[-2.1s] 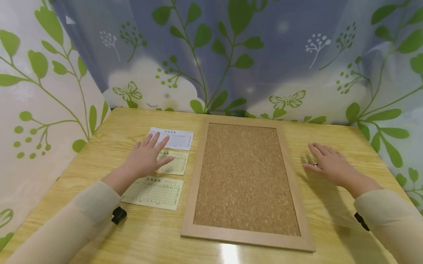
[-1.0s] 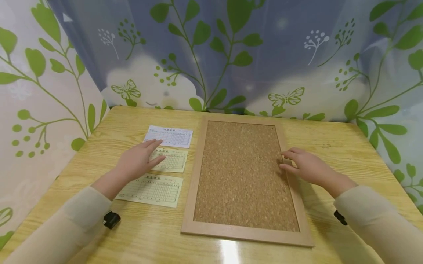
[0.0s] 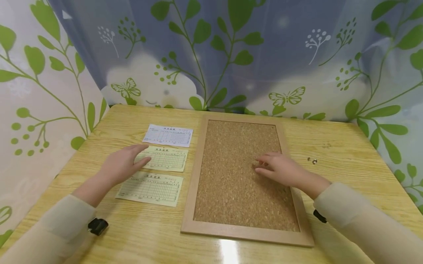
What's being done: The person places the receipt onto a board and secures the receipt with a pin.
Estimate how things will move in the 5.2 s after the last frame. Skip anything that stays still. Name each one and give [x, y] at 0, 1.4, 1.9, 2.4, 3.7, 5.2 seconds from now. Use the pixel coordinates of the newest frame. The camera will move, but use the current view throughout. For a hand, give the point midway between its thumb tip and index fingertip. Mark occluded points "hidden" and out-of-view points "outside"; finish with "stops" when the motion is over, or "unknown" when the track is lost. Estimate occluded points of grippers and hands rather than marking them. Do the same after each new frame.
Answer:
left hand: [152, 150] [142, 158] [139, 161] [136, 164] [136, 174] [134, 173]
right hand: [253, 163] [222, 169] [214, 174] [205, 178] [193, 187] [186, 184]

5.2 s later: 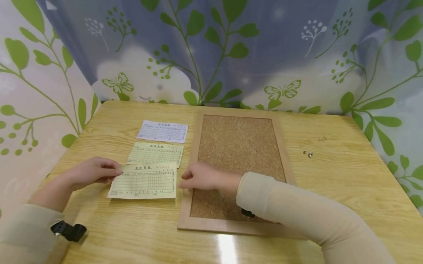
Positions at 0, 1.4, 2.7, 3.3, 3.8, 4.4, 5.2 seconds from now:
yellow paper receipt: [143, 181] [153, 183] [176, 178] [193, 178] [198, 178] [209, 179] [222, 181]
left hand: [128, 171] [132, 175] [150, 175] [165, 174] [170, 175] [181, 174] [193, 175]
right hand: [182, 181] [185, 179] [209, 175] [224, 176] [229, 176] [237, 177] [249, 180]

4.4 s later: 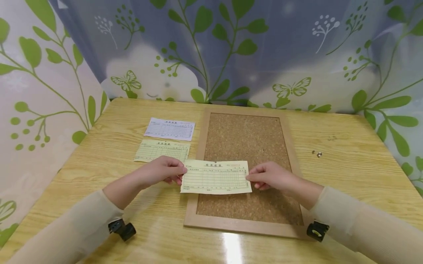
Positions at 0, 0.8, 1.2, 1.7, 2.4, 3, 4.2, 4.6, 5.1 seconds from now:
yellow paper receipt: [215, 177] [228, 180] [233, 179] [236, 177] [241, 174] [243, 168] [245, 157] [246, 153] [246, 148]
left hand: [188, 172] [199, 173] [203, 173] [207, 171] [212, 169] [214, 167] [218, 155] [218, 151] [219, 146]
right hand: [244, 176] [256, 180] [260, 180] [263, 179] [267, 176] [270, 171] [271, 158] [271, 156] [271, 151]

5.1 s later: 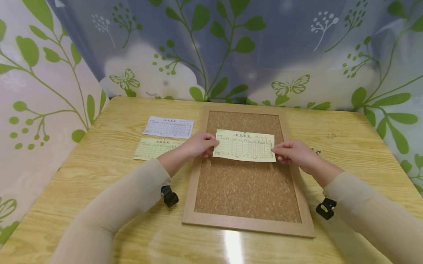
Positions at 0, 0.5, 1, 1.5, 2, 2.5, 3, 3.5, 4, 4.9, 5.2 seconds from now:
yellow paper receipt: [245, 146] [246, 143] [247, 140] [245, 138] [246, 135] [245, 132] stops
left hand: [218, 145] [220, 142] [221, 140] [221, 137] [220, 135] [219, 132] [219, 130] [220, 128] [221, 130] [221, 130] [234, 136]
right hand: [270, 149] [270, 147] [270, 143] [269, 141] [268, 138] [268, 136] [268, 132] [268, 130] [267, 130] stops

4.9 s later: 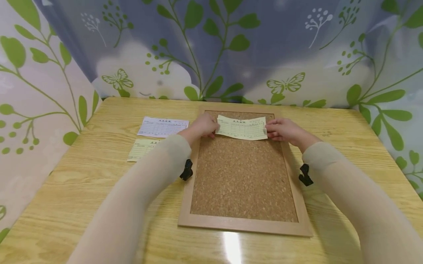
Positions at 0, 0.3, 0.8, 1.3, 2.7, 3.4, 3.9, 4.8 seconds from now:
left hand: [217, 130] [230, 136] [238, 146] stops
right hand: [263, 126] [263, 125] [263, 126] [274, 124] [294, 130] [303, 134] [310, 140] [302, 145]

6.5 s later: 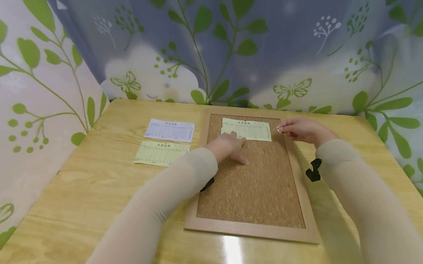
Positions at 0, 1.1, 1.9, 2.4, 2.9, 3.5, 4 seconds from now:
small metal thumbtack: [278, 130] [267, 121] [259, 121] [253, 120] [252, 120] [247, 121] [245, 121]
right hand: [274, 129] [264, 122] [257, 120] [252, 120] [251, 119] [245, 120] [243, 121]

